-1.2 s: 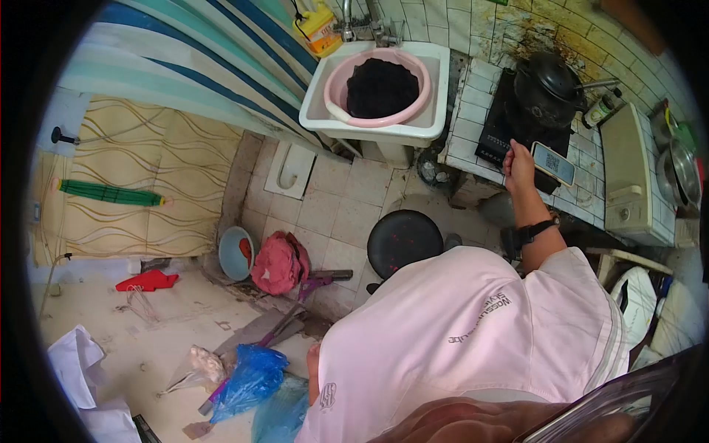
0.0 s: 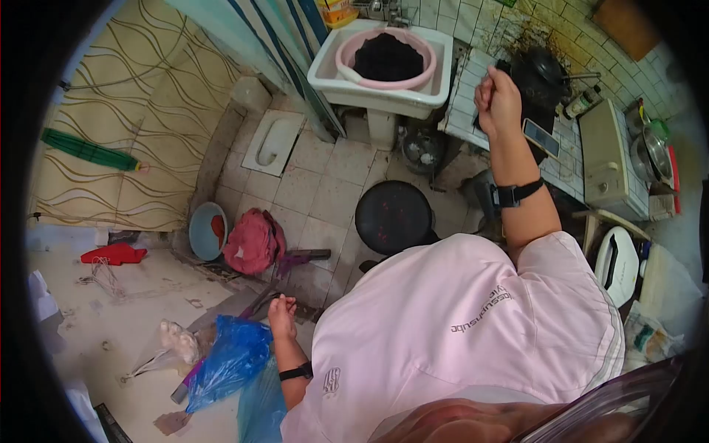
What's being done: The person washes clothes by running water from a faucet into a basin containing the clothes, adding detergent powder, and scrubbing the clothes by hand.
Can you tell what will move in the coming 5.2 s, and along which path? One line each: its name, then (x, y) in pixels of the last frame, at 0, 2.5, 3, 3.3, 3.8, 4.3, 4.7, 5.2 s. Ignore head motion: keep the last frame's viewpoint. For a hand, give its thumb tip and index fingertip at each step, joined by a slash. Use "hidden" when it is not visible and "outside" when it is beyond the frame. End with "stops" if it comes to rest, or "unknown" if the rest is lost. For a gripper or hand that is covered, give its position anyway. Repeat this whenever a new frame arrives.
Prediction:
pink and white detergent bag: hidden hidden hidden hidden (455, 15) (475, 30) (471, 55) (469, 61)

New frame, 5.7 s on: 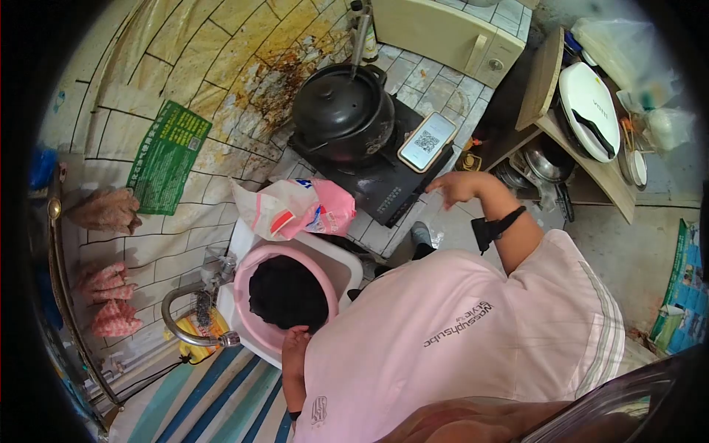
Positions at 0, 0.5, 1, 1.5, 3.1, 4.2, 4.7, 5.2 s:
smartphone showing a QR code: (427, 141) (428, 141) (440, 131) (464, 148) (418, 149) stops
left hand: (306, 330)/(304, 324) (329, 323)/(325, 314) (333, 327)/(331, 321) (326, 308)/(324, 302) (305, 325)/(306, 321) (358, 334)/(356, 331) (299, 393)/(307, 393) (280, 358)/(289, 358)
right hand: (435, 198)/(435, 193) (456, 118)/(452, 126) (467, 105)/(461, 112) (495, 110)/(490, 119) (462, 135)/(459, 138) (103, 405)/(93, 390) (305, 193)/(301, 198) (285, 230)/(274, 222)

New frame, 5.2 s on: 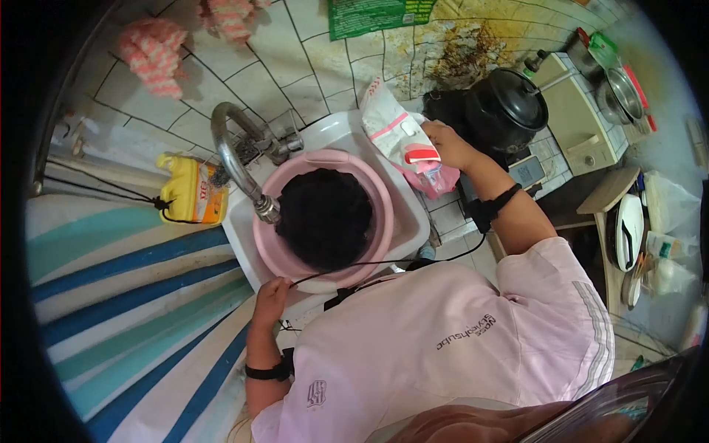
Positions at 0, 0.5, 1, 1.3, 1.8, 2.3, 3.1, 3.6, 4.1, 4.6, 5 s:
pink and white detergent bag: (408, 142) (418, 132) (433, 154) (432, 168) (429, 180) (431, 183) (428, 163) (427, 153) (421, 170) (426, 171) (427, 170)
left hand: (287, 276)/(293, 283) (301, 272)/(305, 278) (309, 277)/(310, 276) (325, 260)/(326, 256) (414, 141)/(397, 126) (411, 163)/(402, 156) (434, 183)/(424, 182) (442, 187)/(434, 185) (317, 230)/(316, 224) (277, 156)/(284, 145) (305, 121)/(297, 122)
right hand: (418, 148)/(412, 134) (444, 146)/(442, 141) (462, 203)/(453, 180) (446, 222)/(433, 213) (446, 230)/(439, 224) (452, 233)/(447, 226) (456, 208)/(454, 206) (447, 186)/(449, 186) (428, 192)/(436, 177) (434, 182)/(439, 176) (448, 185)/(448, 175)

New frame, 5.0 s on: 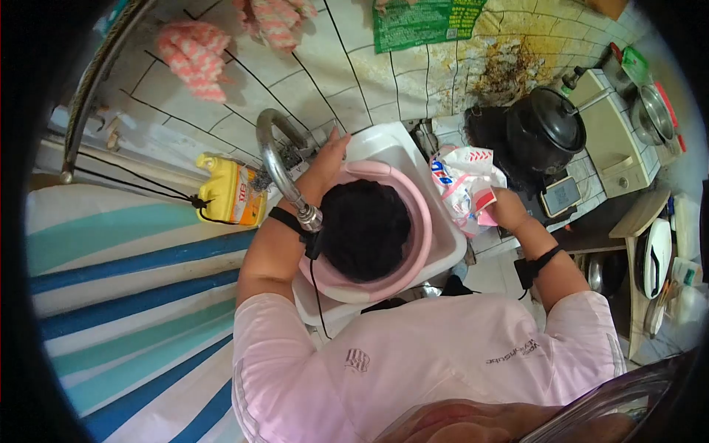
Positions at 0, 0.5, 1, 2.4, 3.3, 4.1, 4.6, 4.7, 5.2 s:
pink plastic basin: (366, 231) (366, 231) (366, 231) (366, 231) (366, 231) (362, 237) (349, 238) (350, 240) (351, 246)
chrome faucet lever handle: (335, 133) (338, 147) stops
left hand: (350, 133)/(341, 132) (336, 172)/(336, 158) (322, 278)/(323, 269) (323, 268)/(323, 265) (332, 247)/(328, 236) (329, 279)/(304, 265) (307, 280)/(285, 268) (311, 287)/(293, 279) (332, 300)/(324, 298)
right hand: (488, 204)/(488, 195) (507, 183)/(505, 179) (453, 231)/(440, 224) (421, 227)/(417, 225) (393, 214)/(390, 219) (396, 208)/(397, 210) (397, 191)/(396, 192) (396, 197)/(394, 198) (399, 213)/(399, 216)

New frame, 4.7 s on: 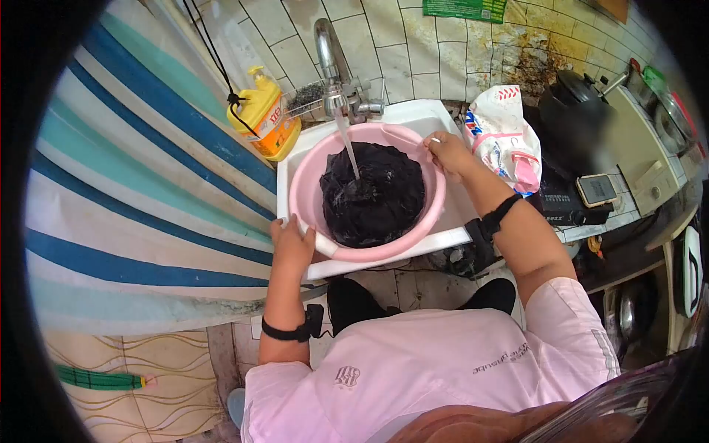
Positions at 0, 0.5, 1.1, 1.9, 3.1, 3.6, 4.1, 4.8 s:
pink plastic basin: (368, 192) (367, 193) (351, 194) (352, 194) (360, 192) stops
black clothes: (372, 194) (372, 194) (372, 194) (372, 194) (364, 194) (367, 195) (389, 178) (376, 191)
left hand: (309, 226)/(292, 211) (328, 238)/(319, 232) (292, 230)/(289, 217) (306, 239)/(280, 206) (308, 230)/(284, 196) (309, 214)/(291, 184) (374, 130)/(368, 118) (361, 136)/(374, 136)
right hand: (426, 140)/(424, 144) (427, 158)/(427, 163) (356, 138)/(347, 132) (375, 104)/(377, 101) (387, 198)/(381, 182) (376, 160)/(391, 148) (392, 119)/(384, 123) (366, 147)/(371, 137)

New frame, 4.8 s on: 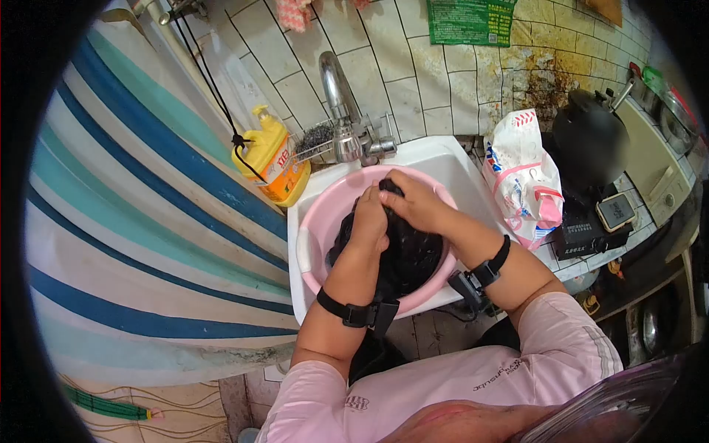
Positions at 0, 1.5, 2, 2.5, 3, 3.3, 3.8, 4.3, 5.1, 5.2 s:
black clothes: (393, 239) (396, 242) (403, 248) (384, 246) (379, 246) (371, 247) (367, 251) (368, 253) (378, 244) (379, 245)
curved chrome faucet spout: (335, 91) (313, 109) (305, 99) (305, 99) (305, 99) (305, 99) (305, 99) (303, 104) (321, 95) (321, 94)
left hand: (375, 180)/(388, 180) (356, 173)/(338, 136) (402, 199)/(391, 191) (406, 199)/(389, 199) (368, 175)/(378, 180) (411, 199)/(408, 200) (403, 196)/(396, 194) (400, 195)/(391, 193) (349, 174)/(355, 181) (352, 175)/(358, 181)
right hand: (381, 194)/(385, 182) (404, 196)/(396, 185) (406, 211)/(389, 188) (407, 199)/(398, 186) (383, 177)/(385, 176) (403, 148)/(389, 136) (407, 148)/(393, 135) (283, 152)/(294, 149) (325, 158)/(347, 141) (327, 156)/(349, 139)

